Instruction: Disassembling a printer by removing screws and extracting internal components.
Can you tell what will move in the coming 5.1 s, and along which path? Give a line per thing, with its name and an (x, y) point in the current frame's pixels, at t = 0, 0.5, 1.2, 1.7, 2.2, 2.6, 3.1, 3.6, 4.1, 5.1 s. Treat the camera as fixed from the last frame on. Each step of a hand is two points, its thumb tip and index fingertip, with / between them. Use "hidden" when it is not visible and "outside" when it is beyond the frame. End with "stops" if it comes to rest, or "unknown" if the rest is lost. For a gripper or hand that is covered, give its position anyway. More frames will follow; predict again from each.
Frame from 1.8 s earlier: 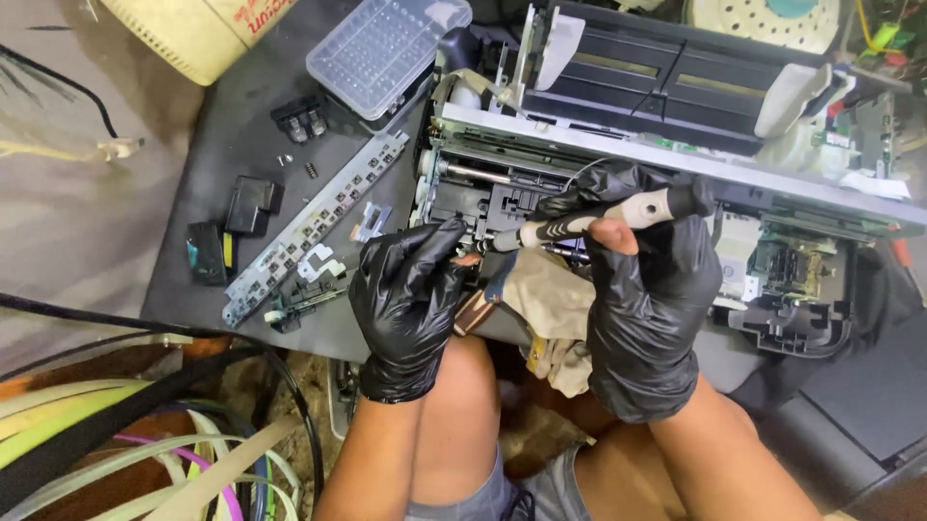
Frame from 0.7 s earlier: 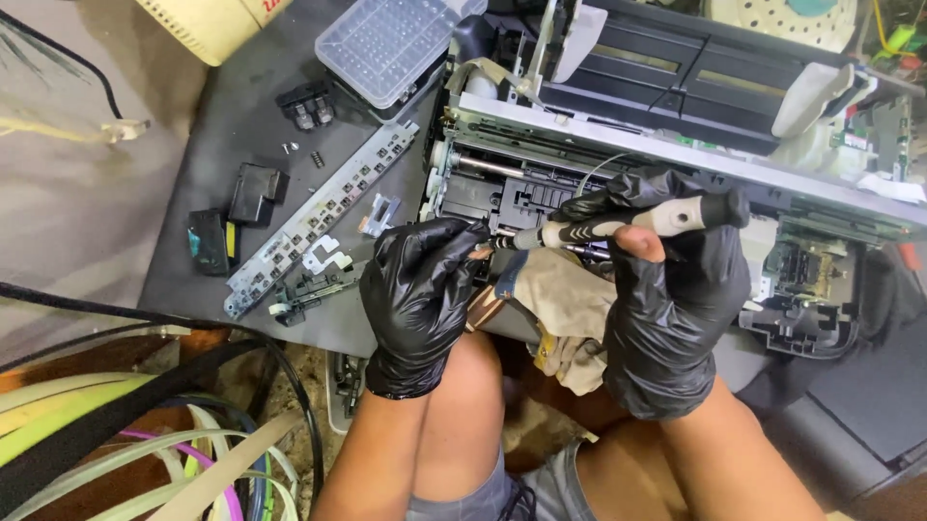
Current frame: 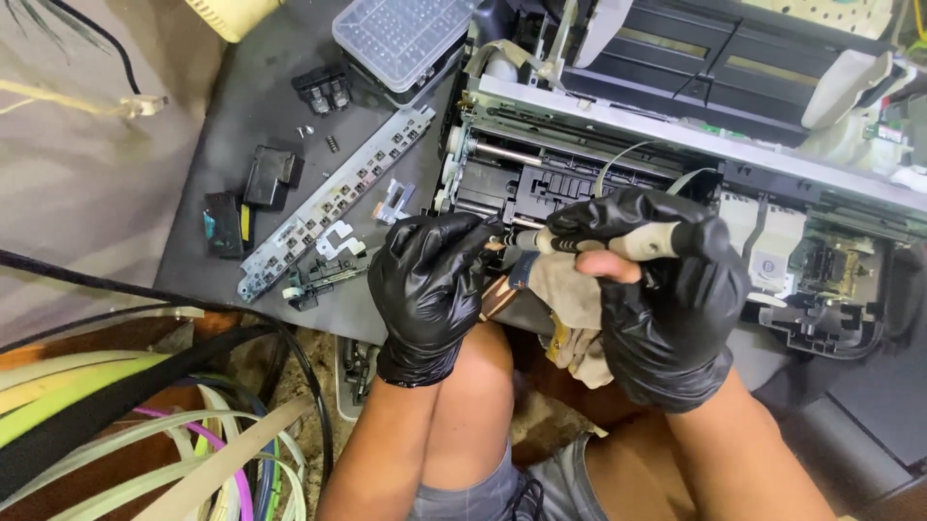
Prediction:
black and grey screwdriver: (616, 243) (620, 242) (643, 203) (602, 152) (573, 151) (557, 139) (549, 151) (559, 150) (556, 158) (547, 163)
left hand: (470, 253)/(492, 220) (487, 253)/(496, 209) (486, 244)/(491, 210) (459, 226)/(469, 194) (460, 226)/(466, 197) (461, 218)/(464, 195) (562, 182)/(560, 108) (550, 171)/(548, 124) (475, 147)/(489, 125) (484, 149)/(495, 126)
right hand: (585, 236)/(642, 236) (593, 240)/(645, 243) (642, 190)/(704, 157) (577, 146)/(618, 103) (569, 169)/(568, 144) (522, 188)/(559, 117) (509, 168)/(563, 139) (553, 169)/(572, 126) (534, 165)/(572, 128) (538, 170)/(565, 147)

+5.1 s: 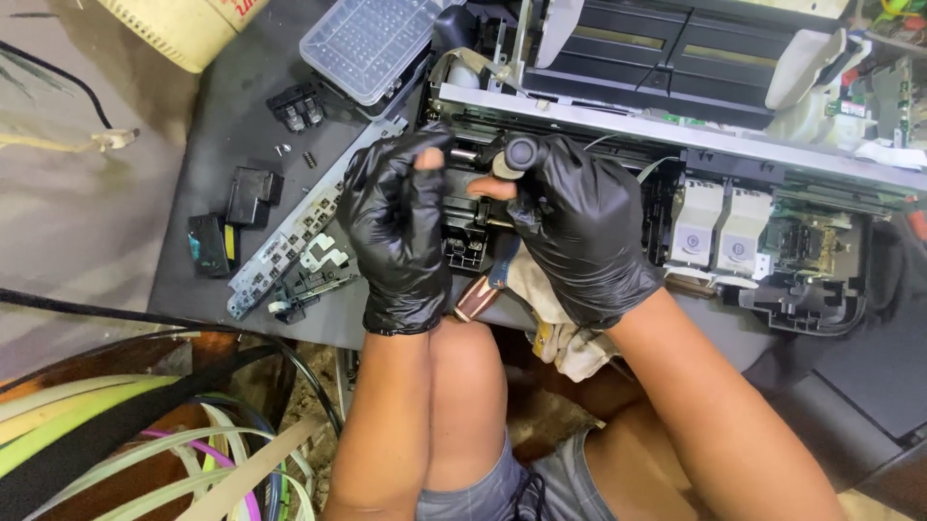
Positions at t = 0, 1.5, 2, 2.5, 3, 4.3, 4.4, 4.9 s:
black and grey screwdriver: (507, 166) (502, 151) (558, 123) (705, 129) (694, 153) (533, 151) (526, 155) (516, 156)
left hand: (436, 158)/(446, 135) (539, 169)/(519, 98) (485, 154)/(472, 105) (534, 218)/(535, 176) (547, 219)/(550, 194) (436, 143)/(429, 128) stops
right hand: (500, 173)/(521, 150) (528, 187)/(505, 121) (542, 143)/(551, 116) (697, 135)/(704, 128) (657, 164)/(670, 160) (552, 191)/(524, 139) (551, 198)/(519, 141) (525, 188)/(509, 128)

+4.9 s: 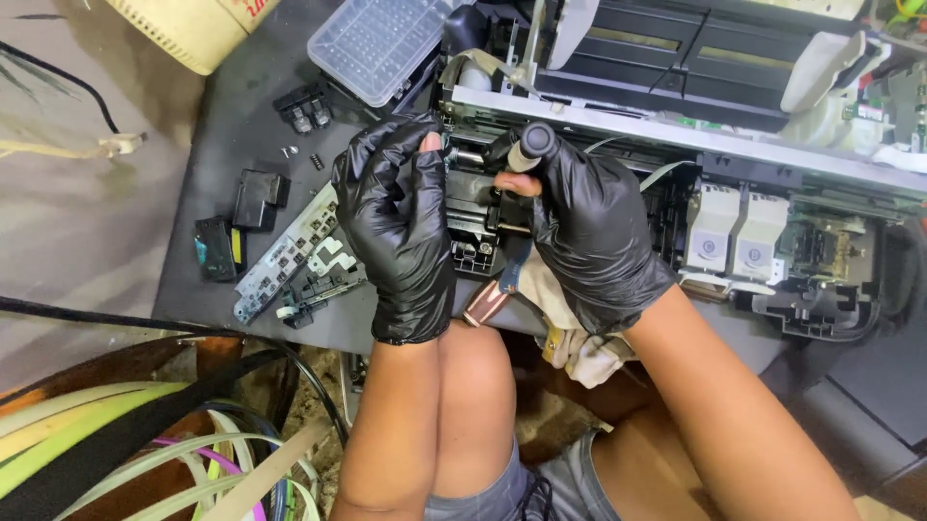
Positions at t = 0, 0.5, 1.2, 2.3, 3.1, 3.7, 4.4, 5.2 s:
black and grey screwdriver: (521, 158) (576, 149) (668, 160) (663, 155) (672, 151) (561, 149) (549, 150) (560, 144)
small silver screw: hidden hidden (523, 195) (531, 198) (538, 197) (497, 192) stops
left hand: (437, 148)/(431, 129) (467, 153)/(462, 130) (517, 206)/(513, 181) (530, 208)/(530, 191) (540, 231)/(528, 157) (461, 151)/(434, 121) (447, 146)/(436, 126) (452, 142)/(453, 123)
right hand: (531, 190)/(516, 130) (552, 156)/(555, 145) (649, 166)/(653, 153) (630, 158)/(647, 146) (652, 158)/(651, 155) (534, 164)/(545, 131) (525, 170)/(542, 129) (527, 165)/(539, 137)

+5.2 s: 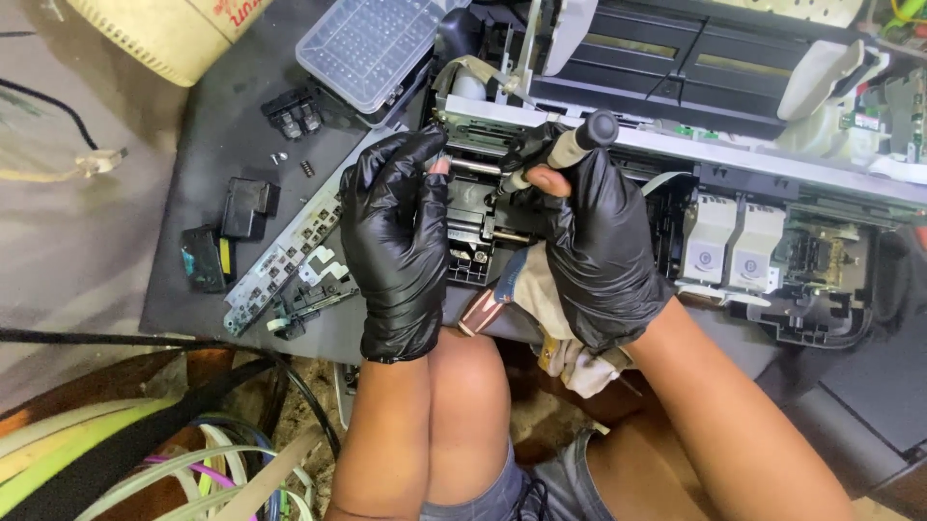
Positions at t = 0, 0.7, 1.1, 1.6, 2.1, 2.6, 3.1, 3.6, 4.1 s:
black and grey screwdriver: (558, 155) (595, 176) (587, 182) (570, 170) (576, 167) (657, 172) (719, 222) (818, 227) (810, 252)
small silver screw: (490, 200) hidden hidden (494, 188) (502, 189) (511, 189) (546, 217) (592, 229) (594, 235)
left hand: (446, 155)/(447, 135) (493, 179)/(484, 162) (494, 193)/(488, 183) (465, 147)/(462, 134) (477, 159)/(474, 146) (505, 209)/(513, 158) (526, 233)/(533, 204) (577, 225)/(571, 183) (552, 238)/(579, 194)
right hand: (523, 177)/(536, 147) (573, 179)/(573, 167) (549, 187)/(565, 173) (563, 181)/(552, 168) (550, 173)/(555, 162) (643, 184)/(643, 164) (683, 226)/(679, 199) (845, 236)/(840, 200) (828, 266)/(852, 229)

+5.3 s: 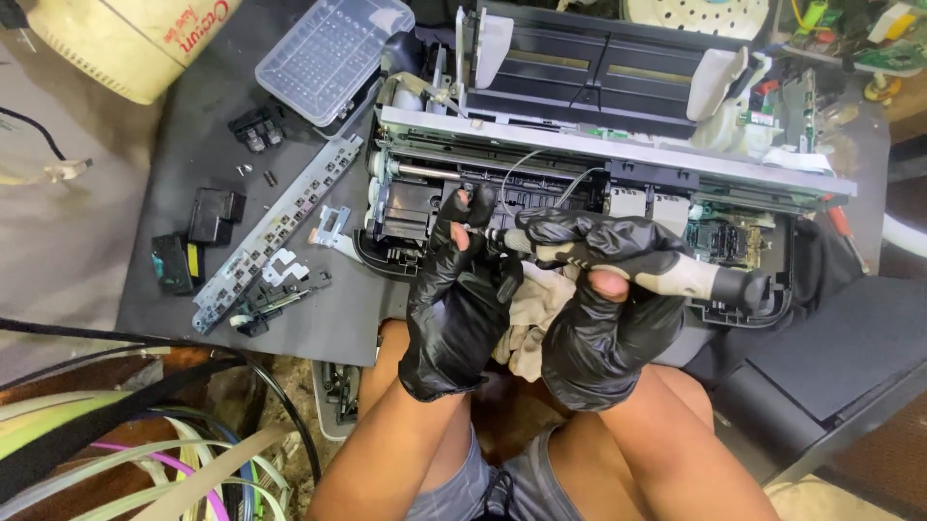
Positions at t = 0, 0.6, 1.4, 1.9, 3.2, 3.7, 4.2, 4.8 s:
black and grey screwdriver: (630, 265) (618, 270) (573, 266) (614, 246) (594, 199) (482, 143) (465, 146) (457, 152)
small silver screw: (475, 230) hidden hidden hidden (461, 205) hidden hidden hidden
left hand: (451, 245)/(451, 209) (447, 246)/(442, 202) (420, 247)/(434, 192) (414, 241)/(449, 187) (376, 184)/(336, 146) (411, 177)/(340, 141) (416, 180)/(335, 148) (414, 184)/(352, 136)
right hand: (608, 263)/(607, 250) (600, 290)/(608, 256) (545, 290)/(605, 260) (585, 237)/(630, 232) (564, 197)/(605, 199) (445, 153)/(470, 144) (435, 170)/(463, 130) (438, 178)/(466, 128)

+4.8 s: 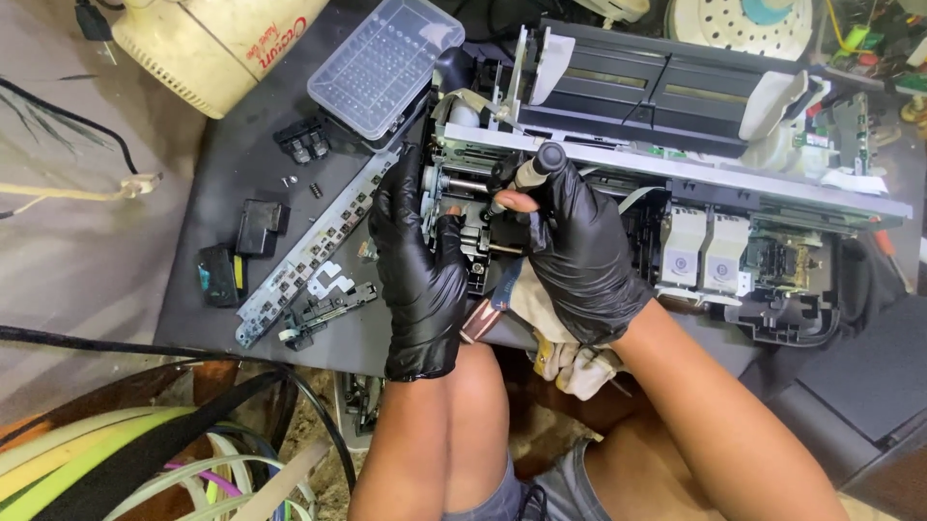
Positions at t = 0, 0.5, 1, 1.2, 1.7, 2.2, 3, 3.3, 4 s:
black and grey screwdriver: (526, 177) (512, 180) (514, 176) (513, 178) (510, 181) (510, 182) (505, 183) (514, 174) (506, 177)
left hand: (466, 203)/(411, 155) (452, 221)/(421, 155) (461, 198)/(419, 151) (457, 205)/(421, 153) (461, 203)/(414, 152) (462, 203)/(414, 150) (470, 196)/(466, 159) (475, 234)/(437, 134) (498, 215)/(452, 155)
right hand: (503, 201)/(537, 153) (509, 203)/(532, 155) (501, 203)/(527, 155) (509, 201)/(534, 159) (502, 206)/(521, 160) (506, 211)/(527, 162) (502, 204)/(521, 161) (499, 198)/(524, 152) (500, 203)/(520, 158)

